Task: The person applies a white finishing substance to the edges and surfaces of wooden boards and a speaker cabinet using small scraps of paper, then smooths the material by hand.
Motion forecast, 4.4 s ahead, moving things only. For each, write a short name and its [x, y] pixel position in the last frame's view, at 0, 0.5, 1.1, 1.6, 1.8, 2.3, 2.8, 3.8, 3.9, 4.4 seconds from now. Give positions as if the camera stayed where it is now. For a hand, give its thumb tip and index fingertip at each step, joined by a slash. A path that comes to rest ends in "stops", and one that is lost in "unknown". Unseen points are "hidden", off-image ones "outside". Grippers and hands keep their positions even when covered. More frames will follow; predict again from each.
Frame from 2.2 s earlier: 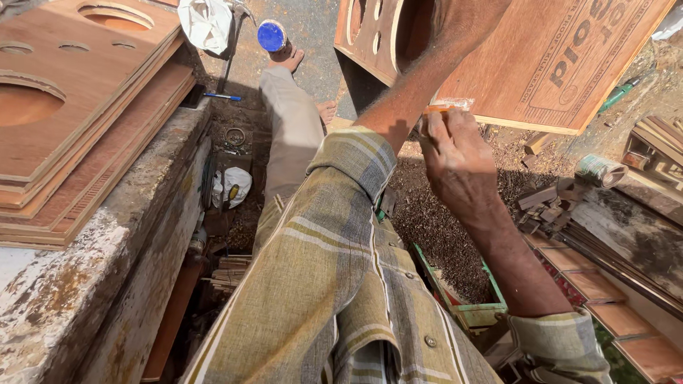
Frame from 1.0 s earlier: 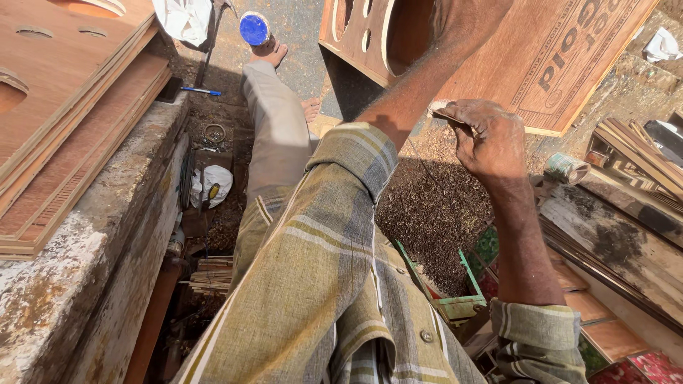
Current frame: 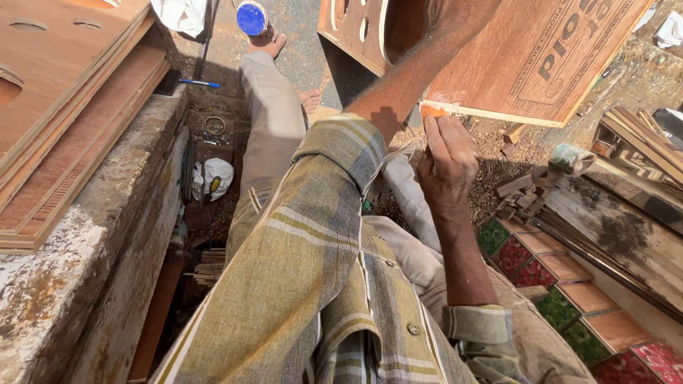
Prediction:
small orange putty scraper: [434, 111] [437, 109] [450, 205] [475, 182] [459, 178] [502, 190] [461, 145] [425, 99] [425, 103] [482, 140]
left hand: outside/[486, 9] outside/[487, 9] [402, 146]/[406, 88] [409, 114]/[479, 71] [391, 144]/[464, 134] [401, 141]/[425, 99] [394, 138]/[414, 85] [391, 145]/[393, 76] [394, 146]/[396, 77] [403, 121]/[415, 89]
right hand: [439, 139]/[432, 123] [399, 140]/[409, 132] [462, 205]/[455, 202] [493, 194]/[495, 183] [476, 176]/[468, 170] [519, 190]/[508, 168] [476, 150]/[476, 141] [411, 128]/[401, 117] [415, 134]/[406, 121] [483, 143]/[482, 137]

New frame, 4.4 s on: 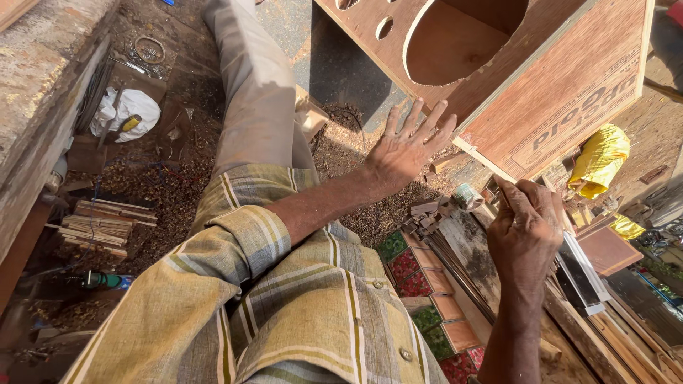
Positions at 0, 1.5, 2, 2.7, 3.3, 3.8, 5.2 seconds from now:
plywood speaker cabinet: [507, 73] hidden [510, 112] [507, 128] [514, 119] [493, 118] [498, 118]
small orange putty scraper: [502, 185] [489, 177] [482, 168] [492, 173] [517, 200] [572, 194] [534, 193]
right hand: [502, 187]/[502, 182] [500, 181]/[495, 174] [479, 183]/[481, 180] [497, 187]/[493, 181] [511, 204]/[523, 198] [568, 206]/[573, 200] [525, 196]/[526, 196]

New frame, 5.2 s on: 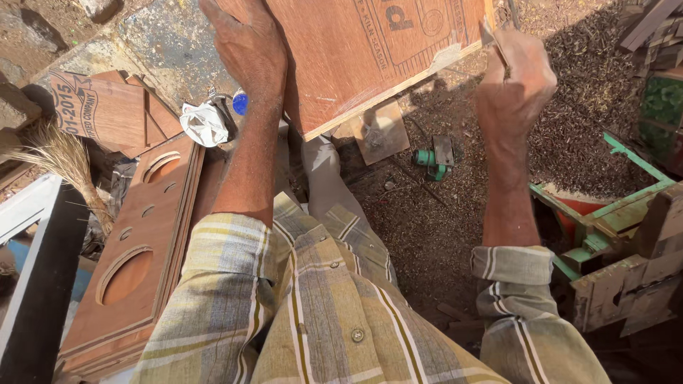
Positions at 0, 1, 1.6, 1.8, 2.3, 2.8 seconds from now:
small orange putty scraper: [495, 41] [490, 75] [463, 68] [445, 76] [415, 89] [332, 128]
left hand: outside/[204, 4] outside outside/[203, 1] outside/[204, 2] outside [259, 6]/[233, 8]
right hand: [488, 57]/[490, 55] [502, 71]/[502, 60] [478, 67]/[483, 59] [462, 74]/[466, 67] [421, 90]/[427, 83] [342, 123]/[346, 120]

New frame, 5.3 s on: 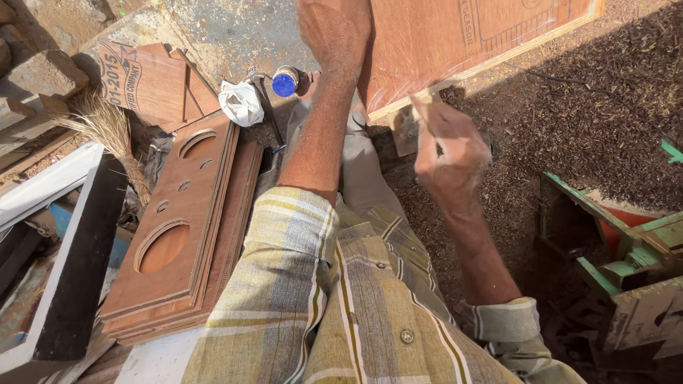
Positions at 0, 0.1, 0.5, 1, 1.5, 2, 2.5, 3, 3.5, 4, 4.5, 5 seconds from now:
plywood speaker cabinet: [454, 37] [455, 38] [454, 29] [438, 36] [421, 43] [423, 36] [425, 16] [419, 18] [425, 6] outside outside outside
small orange putty scraper: [419, 108] [465, 73] [471, 84] [391, 102] [500, 62] [494, 46] [577, 12] [553, 21] outside [406, 117] [636, 5] outside
right hand: [428, 118]/[430, 104] [463, 90]/[469, 75] [486, 99]/[483, 91] [394, 129]/[402, 106] [499, 78]/[501, 70] [490, 66]/[496, 59] [562, 37]/[572, 33] [557, 46]/[555, 45] [598, 22]/[604, 18] [424, 131]/[423, 115] [654, 21]/[651, 4] outside

